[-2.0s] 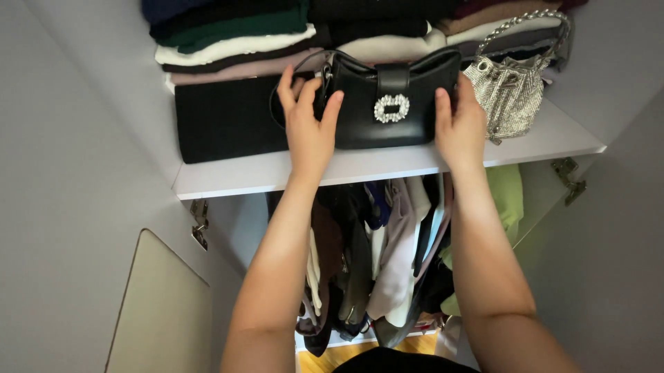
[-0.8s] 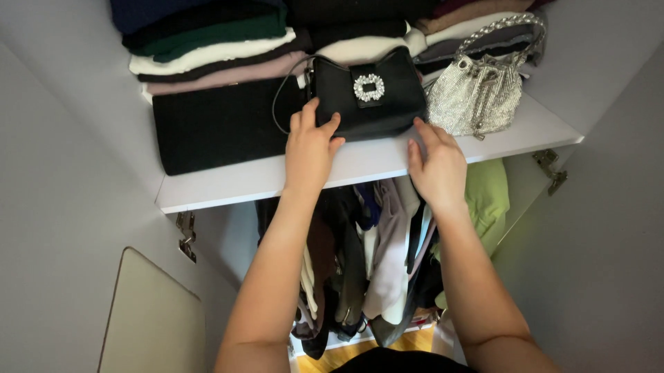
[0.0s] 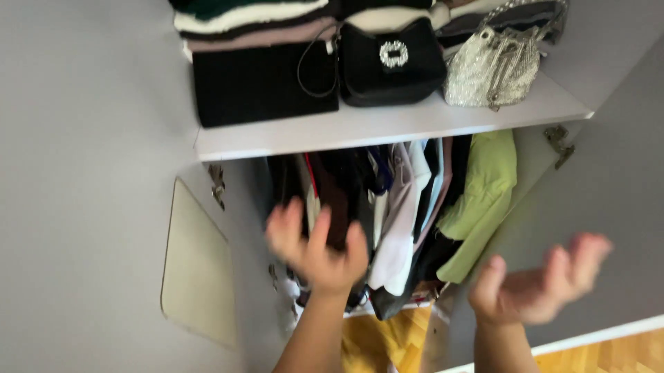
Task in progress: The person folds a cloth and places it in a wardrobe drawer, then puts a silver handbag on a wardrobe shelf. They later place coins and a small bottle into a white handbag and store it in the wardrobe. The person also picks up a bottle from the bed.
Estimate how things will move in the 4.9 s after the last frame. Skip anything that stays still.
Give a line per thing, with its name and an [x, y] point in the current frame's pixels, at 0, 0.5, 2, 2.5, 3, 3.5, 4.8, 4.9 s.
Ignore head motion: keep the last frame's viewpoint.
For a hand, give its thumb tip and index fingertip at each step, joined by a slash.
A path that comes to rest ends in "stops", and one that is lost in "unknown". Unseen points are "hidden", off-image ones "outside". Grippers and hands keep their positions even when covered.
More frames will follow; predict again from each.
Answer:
pink wardrobe door with butterflies: [109, 207] [124, 270] hidden [348, 225] [339, 195] outside stops
white wardrobe door: [591, 223] [575, 253] [473, 250] [468, 227] [460, 241] stops
left hand: [351, 229]/[321, 217] outside unknown
right hand: [510, 256]/[565, 252] [614, 271]/outside [425, 194]/[443, 186] [418, 184]/[443, 177] [397, 297]/[421, 262] outside outside outside

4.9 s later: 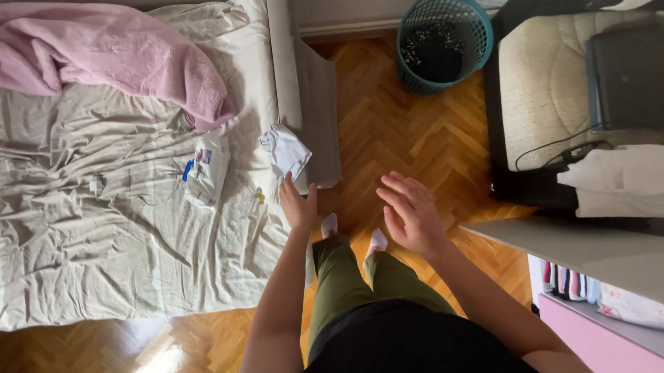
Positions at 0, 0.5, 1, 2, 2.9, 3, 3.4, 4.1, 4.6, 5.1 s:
small folded pale cloth: [286, 151] [286, 138] [422, 195] outside [662, 339] [652, 328] [635, 295] [632, 282] hidden hidden
left hand: [314, 187]/[291, 174] [299, 153]/[291, 148] [387, 183]/[401, 174] outside [663, 270]/outside [654, 268]/[656, 262] [623, 270]/[628, 269] [638, 265]/[626, 270] outside outside/[663, 252]
right hand: [386, 207]/[376, 192] [353, 169]/[350, 154] [425, 195]/[427, 201] outside outside outside outside outside [635, 295]/[651, 285] [626, 287]/[641, 289]

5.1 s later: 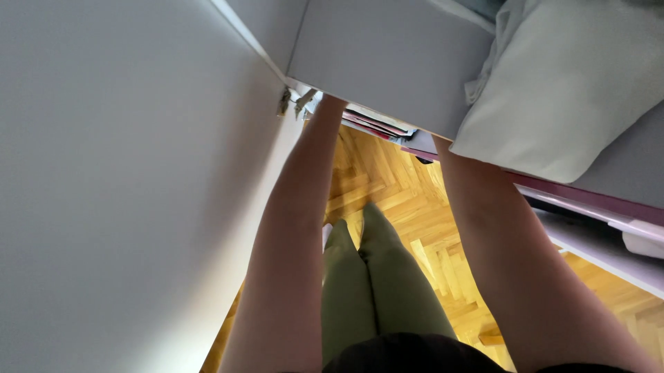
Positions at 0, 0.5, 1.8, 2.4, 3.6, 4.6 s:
left hand: [358, 93]/[344, 80] [344, 182]/[326, 155] outside outside outside outside
right hand: [385, 135]/[399, 115] [379, 171]/[401, 132] outside outside outside outside

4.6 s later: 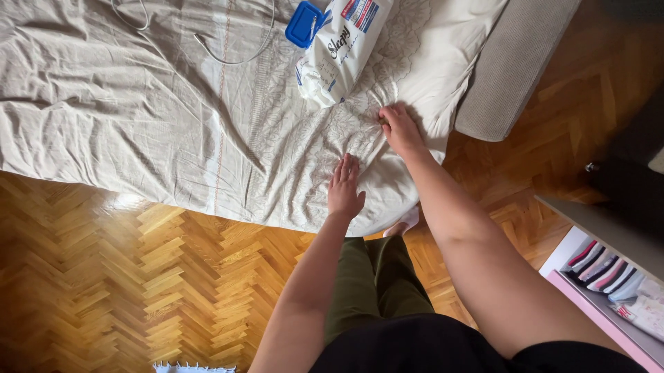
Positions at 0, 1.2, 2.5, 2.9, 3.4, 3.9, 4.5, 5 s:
gold coins: [382, 120] [392, 369] outside outside outside outside outside outside
left hand: [364, 195]/[356, 163] outside outside outside outside outside outside outside
right hand: [384, 127]/[381, 115] outside outside outside outside outside outside outside

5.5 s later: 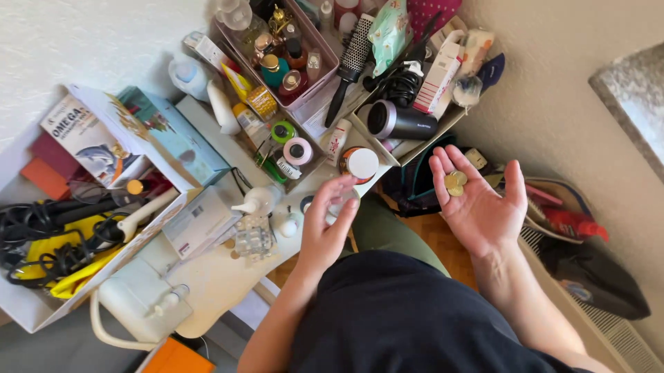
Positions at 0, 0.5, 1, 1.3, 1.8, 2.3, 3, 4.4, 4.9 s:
gold coins: [455, 183] [481, 107] [501, 84] [499, 79] [489, 75] [423, 79] [312, 136] hidden hidden
black hair dryer with cord: [400, 117] [406, 117] [370, 131] [387, 119] [411, 102] [386, 110] stops
left hand: [358, 202]/[351, 177] [410, 139]/[378, 95] [378, 145]/[335, 105] [402, 142]/[352, 99] [430, 121]/[392, 99] [376, 161]/[357, 136] [153, 329]/[161, 313] [169, 323]/[183, 308] [171, 311]/[178, 299]
right hand: [519, 165]/[451, 152] [532, 72]/[472, 81] [548, 49]/[493, 59] [544, 43]/[492, 54] [527, 38]/[483, 48] [441, 43]/[413, 58] [317, 108]/[305, 122] [314, 156]/[321, 149] [319, 161]/[323, 152]

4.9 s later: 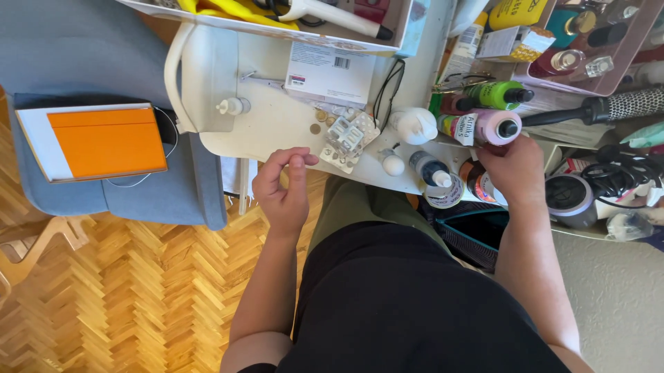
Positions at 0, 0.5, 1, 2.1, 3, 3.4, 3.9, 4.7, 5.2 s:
white medicine box with barcode: [330, 73] [336, 72] [330, 71] outside outside outside outside outside hidden
left hand: [298, 155]/[309, 150] [318, 111]/[330, 71] [316, 93]/[328, 79] [196, 176]/[168, 141] outside outside outside [340, 135]/[335, 120] [331, 149]/[326, 132]
right hand: [483, 151]/[491, 147] [528, 162]/[530, 154] [501, 197]/[501, 191] [418, 43]/[441, 2] outside outside outside [344, 139]/[376, 138] [334, 150]/[347, 145]

